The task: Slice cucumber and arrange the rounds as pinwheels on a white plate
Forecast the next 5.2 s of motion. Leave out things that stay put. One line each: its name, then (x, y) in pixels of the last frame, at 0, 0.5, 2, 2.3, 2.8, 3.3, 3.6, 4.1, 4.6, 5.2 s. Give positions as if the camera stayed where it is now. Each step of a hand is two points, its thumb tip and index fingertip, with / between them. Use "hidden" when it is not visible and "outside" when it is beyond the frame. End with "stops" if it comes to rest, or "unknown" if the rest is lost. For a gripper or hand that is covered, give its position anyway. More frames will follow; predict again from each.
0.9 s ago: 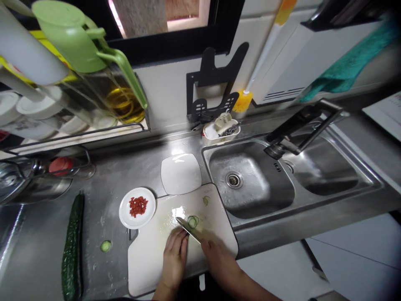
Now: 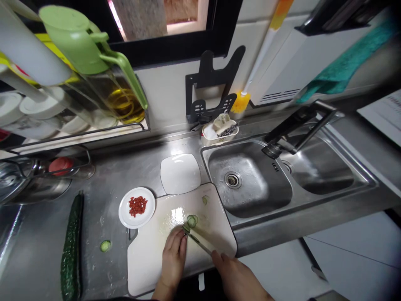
small kitchen knife: (201, 244) (199, 241) (197, 235) (201, 244) (199, 242) (194, 237) (192, 233) (189, 230) (198, 238) (198, 242)
right hand: (230, 267)/(214, 261) (227, 262)/(212, 259) (226, 259)/(211, 252) (230, 267)/(214, 260) (227, 264)/(213, 261) (221, 259)/(208, 255) (216, 255)/(205, 252) (210, 250)/(201, 246) (226, 263)/(211, 257) (227, 266)/(212, 262)

